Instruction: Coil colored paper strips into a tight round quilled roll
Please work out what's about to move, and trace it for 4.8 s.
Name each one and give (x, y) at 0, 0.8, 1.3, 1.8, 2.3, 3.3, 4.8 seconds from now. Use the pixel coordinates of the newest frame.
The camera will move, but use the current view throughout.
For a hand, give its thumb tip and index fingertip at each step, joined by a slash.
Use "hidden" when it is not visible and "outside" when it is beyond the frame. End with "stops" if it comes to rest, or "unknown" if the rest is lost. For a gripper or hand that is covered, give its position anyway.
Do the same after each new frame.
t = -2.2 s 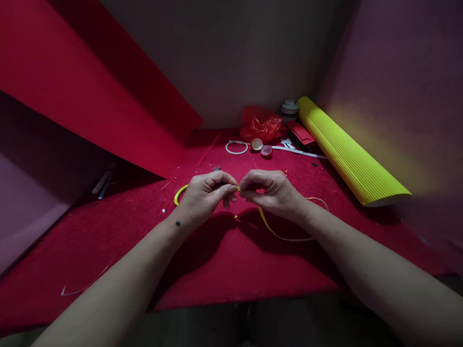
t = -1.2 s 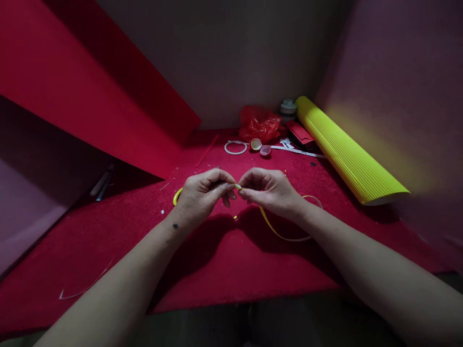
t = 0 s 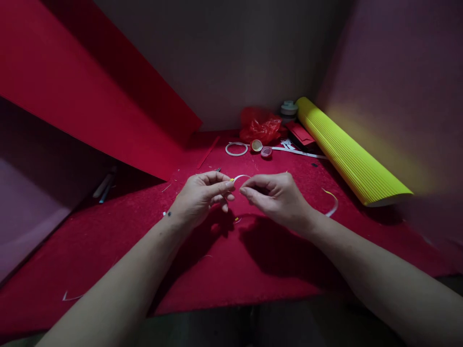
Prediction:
yellow paper strip with white backing: (243, 176) (250, 168) (246, 169) (242, 175) (244, 174) (250, 170) (244, 173)
left hand: (238, 185)/(232, 186) (242, 191)/(239, 191) (240, 194)/(237, 194) (237, 197)/(235, 199) (237, 197)/(236, 201) (239, 188)/(238, 183) (242, 193)/(245, 194)
right hand: (242, 188)/(242, 196) (240, 183)/(242, 192) (236, 189)/(239, 197) (240, 198)/(232, 201) (241, 197)/(234, 200) (246, 189)/(244, 188) (245, 195)/(242, 191)

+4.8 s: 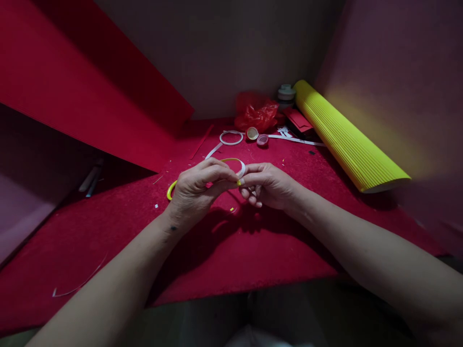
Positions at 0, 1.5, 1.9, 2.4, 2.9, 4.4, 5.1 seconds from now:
yellow paper strip with white backing: (239, 162) (239, 159) (233, 163) (227, 169) (234, 175) (218, 163) (227, 162)
left hand: (236, 183)/(239, 183) (232, 179)/(232, 167) (225, 170)/(225, 168) (226, 175)/(228, 163) (225, 185)/(243, 167) (236, 192)/(227, 200) (236, 188)/(231, 191)
right hand: (239, 185)/(237, 181) (235, 180)/(233, 180) (239, 186)/(235, 186) (237, 195)/(233, 194) (235, 198)/(237, 199) (236, 199)/(238, 200) (232, 202)/(235, 203)

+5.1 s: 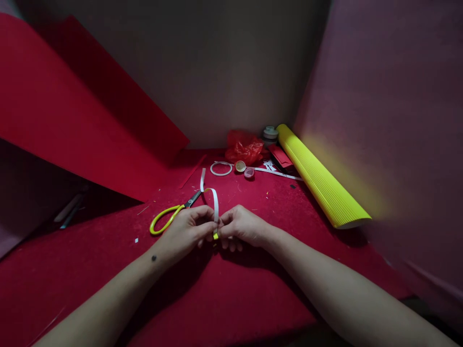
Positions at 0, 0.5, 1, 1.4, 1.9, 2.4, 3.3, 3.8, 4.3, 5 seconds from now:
yellow paper strip with white backing: (215, 197) (209, 203) (205, 209) (192, 199) (157, 192) (148, 206) (159, 190) stops
red quilled paper roll: (249, 173) (249, 173) (249, 173) (249, 173) (249, 173) (249, 173) (244, 167) (232, 189) (230, 194) (230, 190)
left hand: (221, 224)/(216, 227) (219, 221)/(214, 227) (204, 202)/(201, 203) (181, 189)/(179, 187) (160, 171)/(155, 175) (184, 175)/(180, 174) (236, 166)/(238, 154) (230, 188)/(229, 186) (228, 192)/(227, 193) (229, 191)/(228, 192)
right hand: (217, 238)/(219, 240) (218, 241)/(219, 243) (222, 243)/(223, 245) (224, 244)/(224, 245) (217, 230)/(216, 230) (251, 182)/(251, 159) (250, 162)/(246, 159) (238, 182)/(231, 184) (236, 189)/(231, 190) (233, 192)/(231, 192)

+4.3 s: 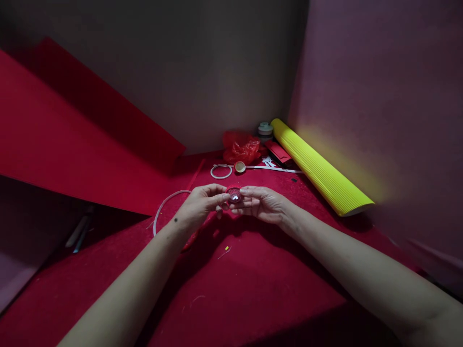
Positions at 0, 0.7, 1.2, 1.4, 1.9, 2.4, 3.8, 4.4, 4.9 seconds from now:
left hand: (234, 196)/(232, 196) (235, 195)/(233, 195) (236, 194)/(235, 183) (237, 197)/(236, 186) (238, 196)/(236, 186) (238, 195)/(235, 187) (238, 205)/(237, 191) (239, 206)/(238, 195) (238, 204)/(234, 193)
right hand: (241, 192)/(236, 193) (238, 195)/(236, 195) (239, 195)/(236, 188) (239, 194)/(235, 187) (240, 196)/(236, 185) (241, 197)/(236, 185) (238, 199)/(234, 192) stops

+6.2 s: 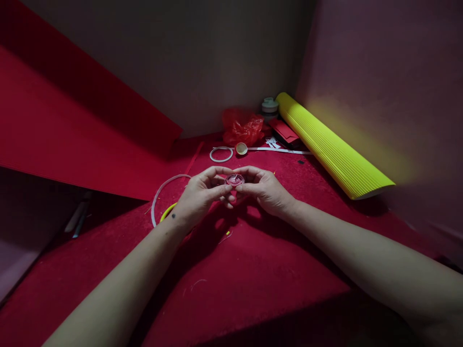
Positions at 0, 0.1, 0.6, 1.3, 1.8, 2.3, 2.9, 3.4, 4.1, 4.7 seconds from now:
red quilled paper roll: (235, 180) (234, 180) (233, 184) (236, 184) (237, 184) (238, 184) (240, 186) (240, 187) (235, 187) (235, 190)
right hand: (236, 189)/(232, 175) (235, 190)/(232, 175) (236, 194)/(232, 179) (235, 192)/(232, 178) (236, 193)/(230, 179) (239, 190)/(229, 176) (243, 196)/(230, 178) (242, 196)/(236, 175) (237, 189)/(235, 181) (237, 185)/(232, 184)

